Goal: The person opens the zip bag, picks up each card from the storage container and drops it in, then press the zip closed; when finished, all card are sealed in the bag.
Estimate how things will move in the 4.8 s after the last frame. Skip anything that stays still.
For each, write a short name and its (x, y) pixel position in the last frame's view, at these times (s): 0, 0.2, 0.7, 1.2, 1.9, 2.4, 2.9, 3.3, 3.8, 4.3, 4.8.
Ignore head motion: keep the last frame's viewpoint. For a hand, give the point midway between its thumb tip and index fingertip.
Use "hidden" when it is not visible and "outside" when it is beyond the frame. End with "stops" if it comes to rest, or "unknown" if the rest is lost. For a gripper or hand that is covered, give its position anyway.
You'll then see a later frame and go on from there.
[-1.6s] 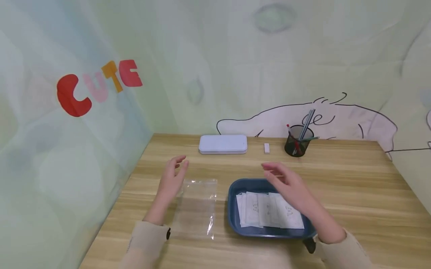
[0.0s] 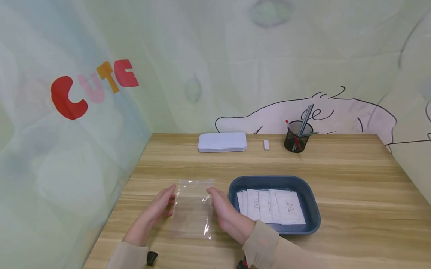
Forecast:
clear plastic zip bag: (193, 208) (191, 209) (187, 212) (182, 215) (193, 199) (217, 192) (231, 181) (226, 174) (251, 163) (251, 167) (242, 179)
left hand: (167, 186) (166, 187) (167, 193) (166, 194) (173, 180) (193, 173) (216, 166) (221, 158) (244, 169) (241, 175) (237, 181)
right hand: (201, 187) (200, 189) (197, 193) (190, 199) (199, 180) (228, 180) (248, 180) (249, 175) (245, 174) (243, 178) (239, 183)

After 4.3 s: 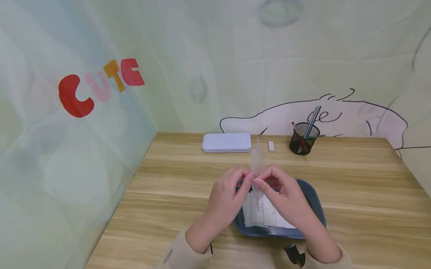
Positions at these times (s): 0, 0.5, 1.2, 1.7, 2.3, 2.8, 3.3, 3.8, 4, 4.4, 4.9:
clear plastic zip bag: (256, 170) (247, 182) (241, 176) (226, 173) (226, 189) (222, 189) (219, 186) (211, 185) (213, 189) stops
left hand: (245, 177) (242, 183) (233, 183) (236, 186) (238, 192) (239, 190) (227, 179) (216, 181) (220, 185) (224, 188) (224, 189)
right hand: (248, 181) (244, 185) (247, 179) (235, 180) (231, 193) (228, 196) (244, 188) (276, 198) (280, 203) (276, 208) (274, 209)

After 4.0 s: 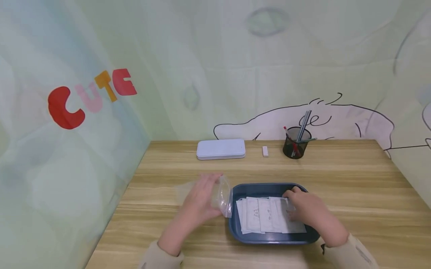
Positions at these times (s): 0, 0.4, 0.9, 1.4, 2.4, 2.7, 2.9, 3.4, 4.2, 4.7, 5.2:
clear plastic zip bag: (208, 196) (209, 198) (210, 199) (209, 199) (208, 199) (209, 197) (209, 197) (210, 198) (211, 200) (212, 202) (213, 204)
white butterfly card: (291, 217) (289, 221) (282, 222) (279, 218) (269, 190) (259, 187) (252, 191) (241, 191) (237, 192) (231, 197) (228, 199)
left hand: (215, 191) (219, 194) (219, 195) (219, 195) (218, 193) (218, 193) (219, 193) (221, 193) (224, 194) stops
right hand: (275, 207) (271, 213) (270, 213) (270, 205) (273, 187) (268, 186) (260, 188) (249, 188) (242, 187) (237, 191) (232, 195)

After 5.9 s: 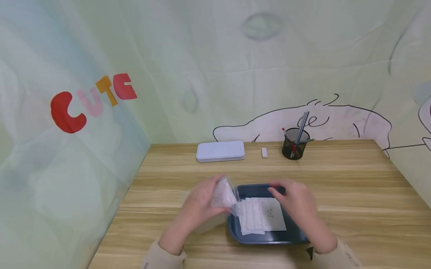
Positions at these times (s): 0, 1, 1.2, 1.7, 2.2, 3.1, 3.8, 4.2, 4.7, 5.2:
white butterfly card: (272, 214) (271, 220) (272, 219) (272, 209) (260, 183) (247, 184) (238, 188) (231, 192) (223, 194) (215, 194)
right hand: (258, 188) (265, 212) (267, 207) (273, 196) (270, 179) (255, 181) (244, 185) (234, 189) (230, 192) (264, 200)

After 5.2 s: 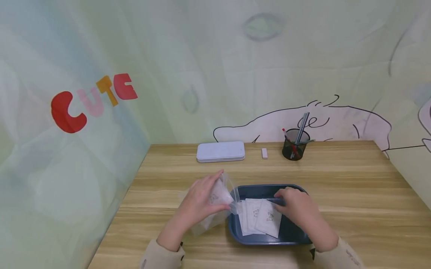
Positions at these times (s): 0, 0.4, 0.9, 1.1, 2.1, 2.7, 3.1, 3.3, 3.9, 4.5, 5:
white butterfly card: (269, 218) (269, 218) (271, 218) (271, 218) (276, 206) (259, 182) (250, 185) (251, 187) (250, 187) (242, 190) (233, 194)
right hand: (264, 201) (262, 211) (264, 212) (264, 213) (272, 197) (266, 180) (258, 184) (255, 185) (247, 186) (234, 187) (225, 192)

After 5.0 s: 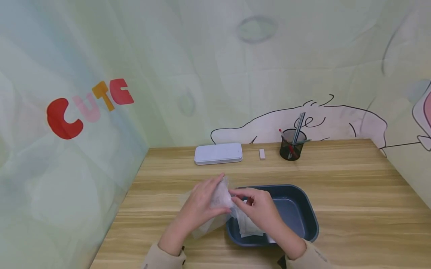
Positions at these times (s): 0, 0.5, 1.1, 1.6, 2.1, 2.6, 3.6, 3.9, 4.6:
white butterfly card: (253, 220) (253, 220) (253, 220) (256, 215) (261, 216) (267, 219) (262, 195) (261, 182) (246, 184)
right hand: (222, 194) (232, 191) (249, 216) (251, 216) (261, 216) (265, 212) (267, 186) (270, 180) (257, 184)

